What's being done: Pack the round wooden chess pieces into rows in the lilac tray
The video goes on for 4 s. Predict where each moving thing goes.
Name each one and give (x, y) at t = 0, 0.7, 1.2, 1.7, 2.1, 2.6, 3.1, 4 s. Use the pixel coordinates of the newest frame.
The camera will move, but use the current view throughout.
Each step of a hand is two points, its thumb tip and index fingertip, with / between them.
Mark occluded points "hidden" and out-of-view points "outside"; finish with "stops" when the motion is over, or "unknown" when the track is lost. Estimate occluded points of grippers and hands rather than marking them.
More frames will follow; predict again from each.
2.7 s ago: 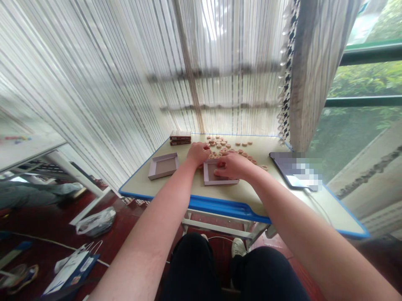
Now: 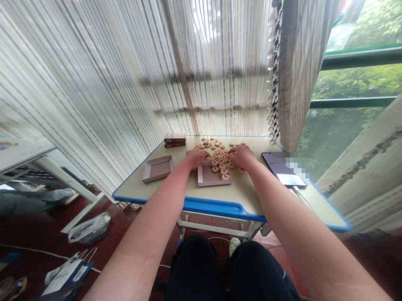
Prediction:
round wooden chess piece: hidden hidden (232, 158) (231, 160) (230, 158) (216, 167) stops
left hand: (206, 155)/(209, 157) (212, 149)/(215, 155) unknown
right hand: (231, 156)/(229, 154) (229, 157)/(226, 155) (233, 161)/(230, 160) (233, 168)/(230, 164) (230, 165)/(227, 160) (216, 169)/(214, 167) (218, 163)/(216, 161) (236, 165)/(239, 162)

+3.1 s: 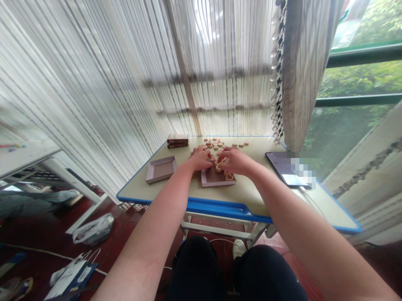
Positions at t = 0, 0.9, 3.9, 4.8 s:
round wooden chess piece: hidden (240, 164) (219, 173) (220, 173)
left hand: (211, 165)/(210, 159) (213, 163)/(212, 147) unknown
right hand: (222, 163)/(219, 162) (240, 165)/(243, 162) (220, 174)/(220, 174) (241, 161)/(242, 159)

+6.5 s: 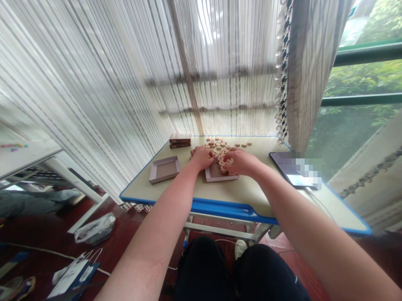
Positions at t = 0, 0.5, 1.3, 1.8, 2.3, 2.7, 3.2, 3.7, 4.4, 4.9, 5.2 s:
round wooden chess piece: hidden (257, 163) (244, 159) (216, 173) (219, 174) (224, 173) stops
right hand: (227, 164)/(225, 161) (252, 164)/(251, 160) (244, 163)/(247, 163) (215, 175)/(216, 174) (222, 176)/(216, 180) (229, 174)/(221, 180) (229, 176)/(221, 180) (229, 171)/(222, 174) (242, 162)/(239, 157) (243, 164)/(241, 160) (243, 164)/(242, 160)

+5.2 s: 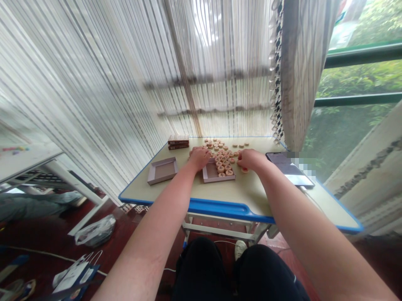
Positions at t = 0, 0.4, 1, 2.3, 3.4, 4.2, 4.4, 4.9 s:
round wooden chess piece: (239, 158) (220, 171) (228, 167) (221, 171) (223, 174) stops
left hand: (210, 152)/(209, 157) (210, 152)/(210, 155) (215, 174)/(214, 149) stops
right hand: (240, 164)/(239, 161) (226, 171)/(220, 168) (231, 167)/(226, 163) (225, 175)/(220, 174) (228, 160)/(225, 159) (236, 152)/(235, 152) (237, 151)/(235, 149) (235, 152)/(235, 152)

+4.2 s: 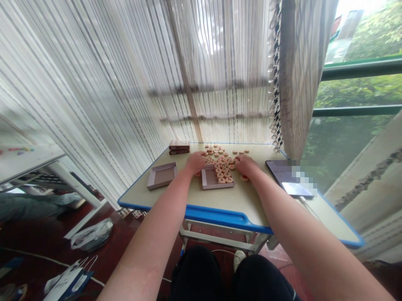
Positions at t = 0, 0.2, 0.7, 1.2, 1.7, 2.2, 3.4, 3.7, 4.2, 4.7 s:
right hand: (236, 159)/(234, 159) (237, 158)/(235, 155) (234, 159)/(235, 159) (236, 161)/(235, 158) (232, 162)/(227, 163) (231, 165)/(223, 164) (243, 163)/(242, 162) (243, 164)/(240, 161) (241, 162)/(241, 158) (233, 158)/(229, 157)

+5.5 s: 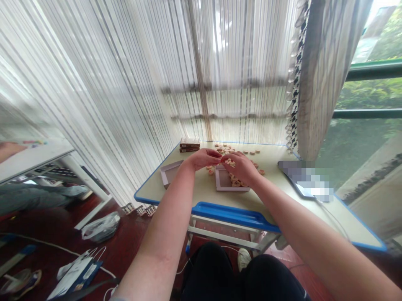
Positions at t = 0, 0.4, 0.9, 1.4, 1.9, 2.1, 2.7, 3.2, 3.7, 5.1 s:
round wooden chess piece: (222, 160) (221, 170) (221, 172) (220, 168) (220, 167) (220, 168) (226, 169) (226, 169) hidden hidden
round wooden chess piece: hidden hidden hidden hidden hidden hidden (219, 168) (219, 168) (226, 162) (220, 173)
left hand: (222, 161)/(223, 157) (205, 156)/(205, 154) (212, 163)/(214, 162) (214, 162)/(214, 164) (213, 162)/(214, 165) (214, 162)/(214, 164) (222, 171)/(221, 169) (221, 167)/(220, 165) (213, 157)/(212, 156) (206, 160)/(207, 158)
right hand: (225, 163)/(222, 160) (221, 174)/(223, 172) (219, 173)/(220, 173) (219, 170)/(221, 170) (219, 169)/(222, 169) (219, 169)/(221, 170) (256, 158)/(257, 155) (250, 161)/(252, 160) (229, 165)/(227, 161) (220, 174)/(220, 174)

